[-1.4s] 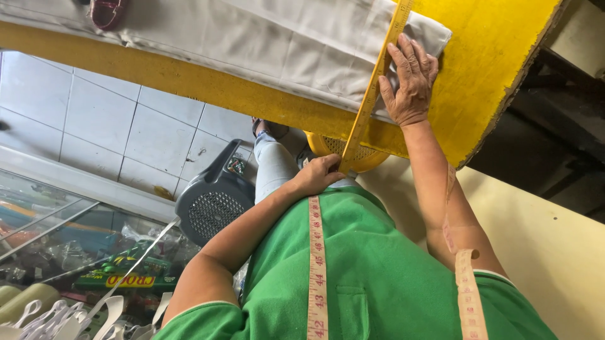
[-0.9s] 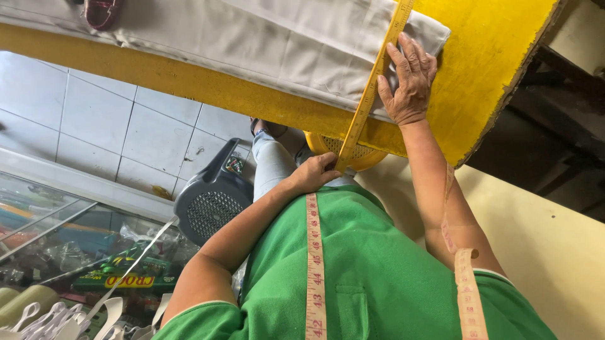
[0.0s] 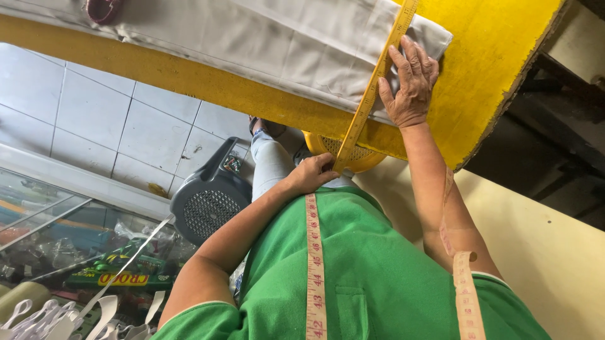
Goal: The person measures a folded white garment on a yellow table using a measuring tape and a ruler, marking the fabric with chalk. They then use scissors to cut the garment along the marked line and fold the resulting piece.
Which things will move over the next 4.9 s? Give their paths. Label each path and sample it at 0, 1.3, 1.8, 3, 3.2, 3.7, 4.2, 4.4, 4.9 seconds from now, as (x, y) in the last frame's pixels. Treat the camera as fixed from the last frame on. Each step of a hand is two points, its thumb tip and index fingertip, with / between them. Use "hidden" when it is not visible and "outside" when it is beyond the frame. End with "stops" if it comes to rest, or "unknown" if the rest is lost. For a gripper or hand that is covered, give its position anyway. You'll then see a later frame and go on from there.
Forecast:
red tailor's chalk: hidden hidden hidden (312, 143) (328, 121) (372, 31) (396, 8) (399, 3) (388, 25)
left hand: (338, 175)/(334, 169) (339, 176)/(335, 169) (338, 176)/(335, 169) (310, 150)/(321, 140) (325, 129)/(334, 112) (377, 30)/(371, 24) (391, 13)/(388, 11) (394, 7)/(393, 4) (381, 24)/(380, 23)

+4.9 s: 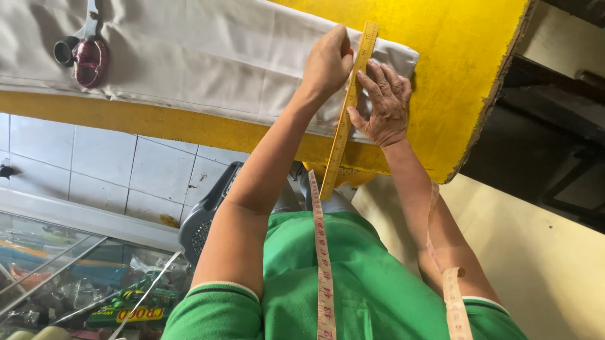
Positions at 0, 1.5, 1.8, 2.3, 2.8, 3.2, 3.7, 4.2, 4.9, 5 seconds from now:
left hand: (344, 53)/(343, 52) (348, 60)/(347, 61) (350, 72)/(348, 72) (339, 81)/(341, 83) (336, 95)/(338, 92) (339, 104)/(338, 99) (342, 108)/(338, 107) (333, 122)/(333, 120) (329, 125)/(327, 124) (328, 126)/(327, 125)

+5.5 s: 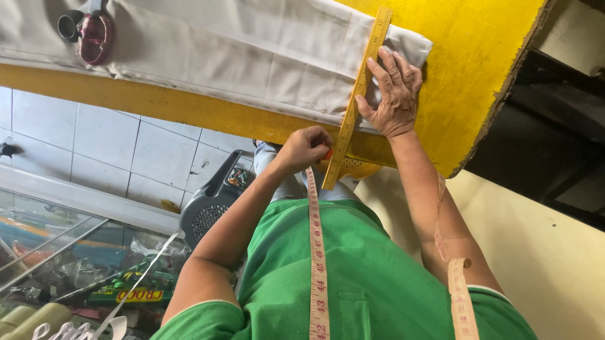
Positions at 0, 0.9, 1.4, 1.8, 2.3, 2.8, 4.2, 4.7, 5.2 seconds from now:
yellow wooden ruler: (357, 97) (330, 112) (362, 94) (390, 77) outside outside outside stops
scissors with maroon and black handles: (91, 21) (91, 21) (91, 21) (91, 21) (91, 21) (91, 21) (91, 21) (98, 14) (93, 7)
left hand: (325, 149)/(330, 147) (329, 174)/(323, 172) (335, 182)/(325, 178) (338, 171)/(324, 170) (373, 163)/(372, 158) (326, 131)/(328, 132) (296, 10)/outside (95, 35)/(90, 20) (84, 31)/(74, 14)
right hand: (357, 95)/(369, 61) (355, 98)/(368, 60) (368, 97)/(392, 54) (352, 127)/(361, 106) (490, 115)/(488, 109) (557, 19)/outside (448, 43)/(468, 18) (320, 112)/(333, 75) (368, 104)/(398, 81)

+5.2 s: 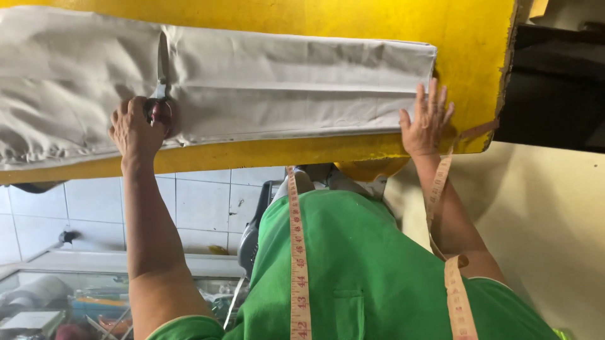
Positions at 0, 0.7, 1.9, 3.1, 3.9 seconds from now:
scissors with maroon and black handles: (161, 94) (206, 123) (362, 172) (378, 154) (377, 152)
left hand: (159, 115)/(149, 104) (219, 142)/(208, 138) (373, 205)/(364, 184) (388, 184)/(382, 167) (389, 186)/(383, 179)
right hand: (399, 107)/(419, 81) (409, 71)/(433, 42) (401, 106)/(399, 87) (394, 105)/(400, 80) (395, 105)/(401, 79)

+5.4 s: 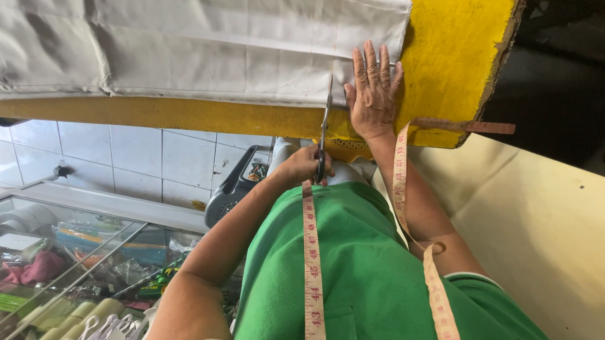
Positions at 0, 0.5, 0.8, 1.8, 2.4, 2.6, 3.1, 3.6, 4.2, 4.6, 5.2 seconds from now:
scissors with maroon and black handles: (323, 130) (324, 128) (327, 121) (327, 117) (329, 106) (330, 94) (330, 89) (331, 76) (331, 65) (334, 47) (335, 34)
left hand: (329, 171)/(328, 164) (331, 169)/(329, 169) (332, 162)/(332, 160) (334, 153)/(334, 153) (337, 142)/(336, 142) (339, 134)/(338, 135) (341, 126)/(339, 126) (342, 116)/(337, 115) (343, 107)/(337, 106) (343, 92)/(341, 92) (345, 80)/(342, 82)

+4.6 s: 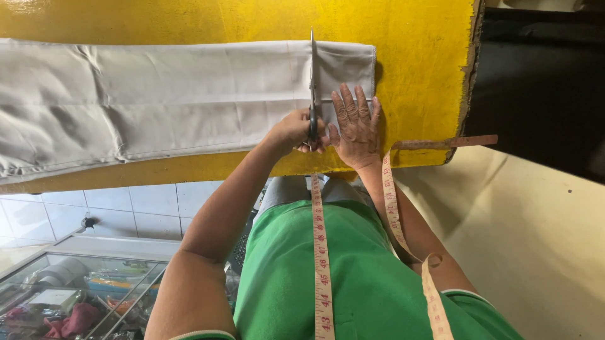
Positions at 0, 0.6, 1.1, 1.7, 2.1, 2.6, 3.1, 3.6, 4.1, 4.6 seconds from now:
scissors with maroon and black handles: (313, 93) (312, 81) (314, 81) (264, 2) (272, 2) (267, 13) stops
white fabric offcut: hidden hidden (347, 76) (336, 78) (323, 86) (305, 135) (173, 183) outside outside outside
left hand: (326, 133)/(325, 131) (327, 121)/(325, 123) (328, 124)/(322, 124) (247, 29)/(249, 26) (255, 21)/(260, 15) (258, 187)/(242, 140) (154, 194)/(171, 163) outside (0, 159)/outside outside
right hand: (330, 122)/(332, 92) (330, 122)/(332, 92) (330, 121)/(331, 91) (310, 133)/(325, 92) (302, 127)/(319, 100) (304, 134)/(310, 129) (173, 179)/(170, 169) (111, 166)/(87, 146) (117, 159)/(91, 144) (23, 173)/(2, 167)

